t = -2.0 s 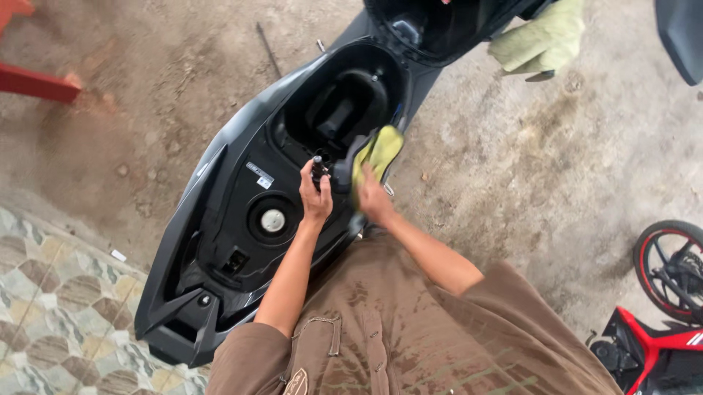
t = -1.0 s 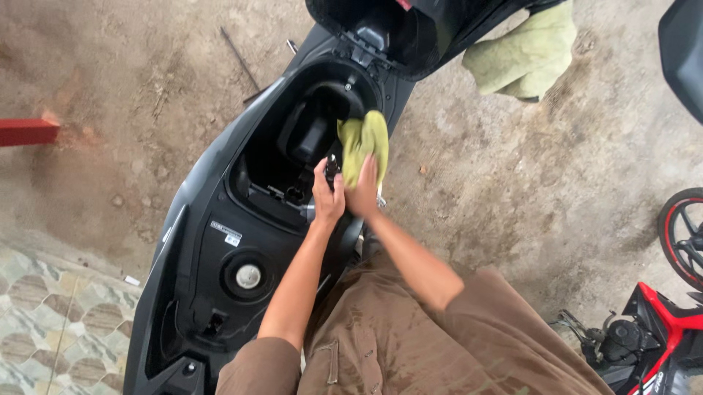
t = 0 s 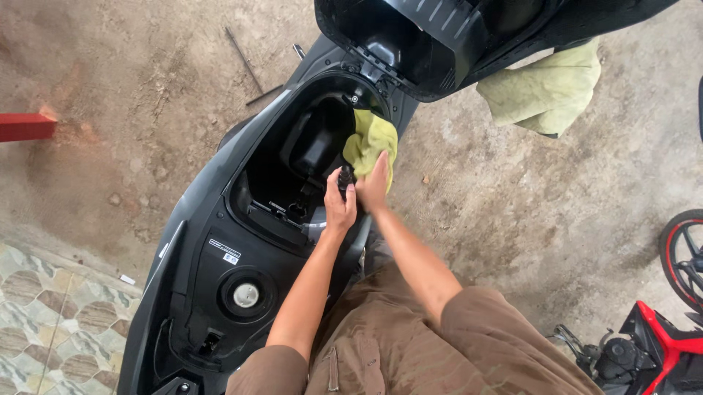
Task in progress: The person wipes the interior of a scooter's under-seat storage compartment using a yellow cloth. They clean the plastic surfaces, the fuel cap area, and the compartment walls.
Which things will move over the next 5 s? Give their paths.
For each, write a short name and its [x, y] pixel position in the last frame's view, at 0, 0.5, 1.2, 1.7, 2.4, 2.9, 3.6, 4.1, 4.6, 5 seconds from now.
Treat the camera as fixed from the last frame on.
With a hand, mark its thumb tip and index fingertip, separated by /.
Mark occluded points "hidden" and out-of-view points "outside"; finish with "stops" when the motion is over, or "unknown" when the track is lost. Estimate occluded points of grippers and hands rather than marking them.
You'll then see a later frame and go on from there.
yellow and grey microfiber cloth: [371, 143] [375, 124] [377, 112] [383, 135] [381, 102] [359, 88] [369, 85] [370, 92] [351, 82] [366, 90]
right hand: [360, 169]/[385, 149] [373, 156]/[395, 135] [387, 130]/[404, 105] [375, 155]/[390, 130] [389, 121]/[383, 97] [360, 105]/[344, 84] [372, 101]/[375, 67] [374, 104]/[374, 76] [347, 95]/[340, 84] [379, 108]/[370, 85]

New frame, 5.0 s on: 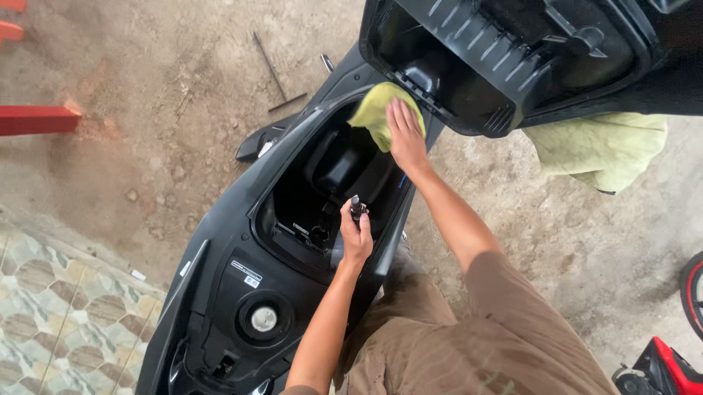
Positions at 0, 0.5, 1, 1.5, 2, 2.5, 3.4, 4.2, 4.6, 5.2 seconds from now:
yellow and grey microfiber cloth: [383, 112] [371, 189] [399, 147] [369, 195] [400, 162] [439, 141] [442, 139] [417, 151] [423, 145] [423, 146]
small black spray bottle: [358, 208] [320, 218] [321, 218] [328, 216] [349, 206] [341, 217] [372, 222] [339, 210] [385, 211] [387, 208]
left hand: [364, 215]/[356, 200] [329, 222]/[318, 206] [329, 221]/[316, 204] [337, 219]/[316, 203] [355, 208]/[332, 189] [350, 215]/[325, 203] [379, 222]/[359, 202] [344, 202]/[319, 196] [390, 213]/[383, 196] [388, 213]/[386, 194]
right hand: [395, 130]/[387, 107] [360, 227]/[363, 224] [405, 167]/[411, 162] [375, 223]/[366, 215] [414, 168]/[406, 168] [451, 140]/[442, 136] [456, 131]/[447, 129] [423, 147]/[416, 146] [432, 140]/[426, 139] [431, 143]/[423, 141]

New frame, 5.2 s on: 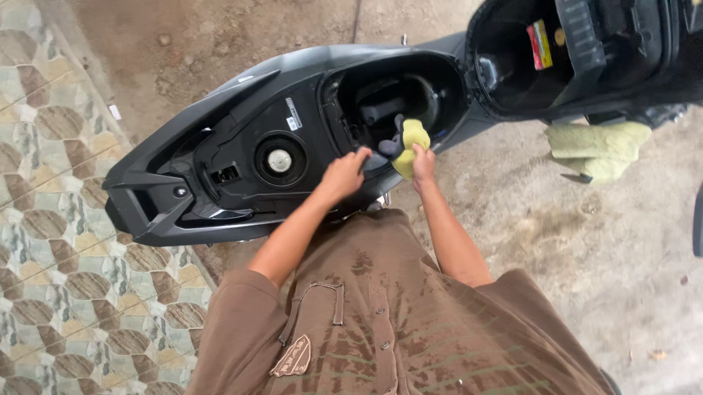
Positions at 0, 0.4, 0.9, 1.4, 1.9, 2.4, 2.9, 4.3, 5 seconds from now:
yellow and grey microfiber cloth: [408, 144] [360, 146] [344, 94] [341, 94] [342, 118] [353, 100] [355, 117] [352, 100] [332, 53]
small black spray bottle: [361, 163] [312, 142] [321, 159] [322, 158] [322, 158] [317, 150] [316, 142] [326, 124] [320, 121]
left hand: [360, 168]/[368, 151] [326, 139]/[302, 123] [335, 154]/[317, 144] [337, 154]/[318, 143] [340, 153]/[318, 144] [336, 145]/[313, 135] [335, 136]/[312, 125] [342, 114]/[313, 95] [338, 112]/[309, 98]
right hand: [415, 144]/[410, 141] [354, 165]/[350, 148] [322, 106]/[326, 96] [313, 115]/[316, 108] [335, 164]/[326, 148] [334, 84]/[340, 98] [337, 129]/[344, 130] [331, 115]/[331, 110] [300, 90]/[301, 76]

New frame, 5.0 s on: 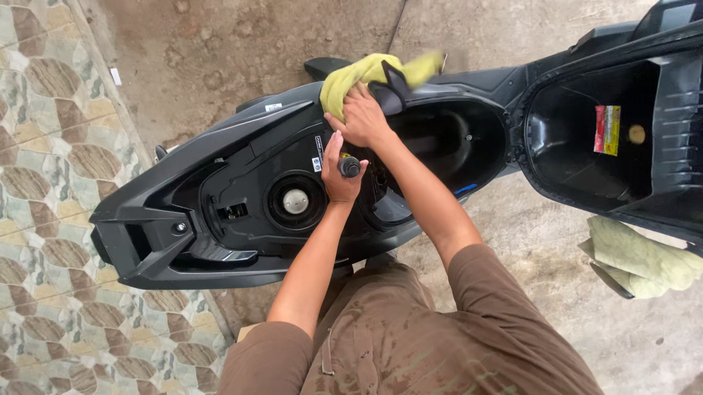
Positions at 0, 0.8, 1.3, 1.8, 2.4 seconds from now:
yellow and grey microfiber cloth: [371, 82] [324, 93] [374, 82] [324, 95] [372, 97]
left hand: [369, 159]/[339, 138] [371, 163]/[341, 142] [372, 162]/[346, 148] [371, 164]/[354, 159] [370, 166]/[353, 162]
right hand: [329, 118]/[332, 100] [328, 140]/[323, 126] [352, 108]/[362, 99] [308, 125]/[314, 122] [369, 149]/[370, 138]

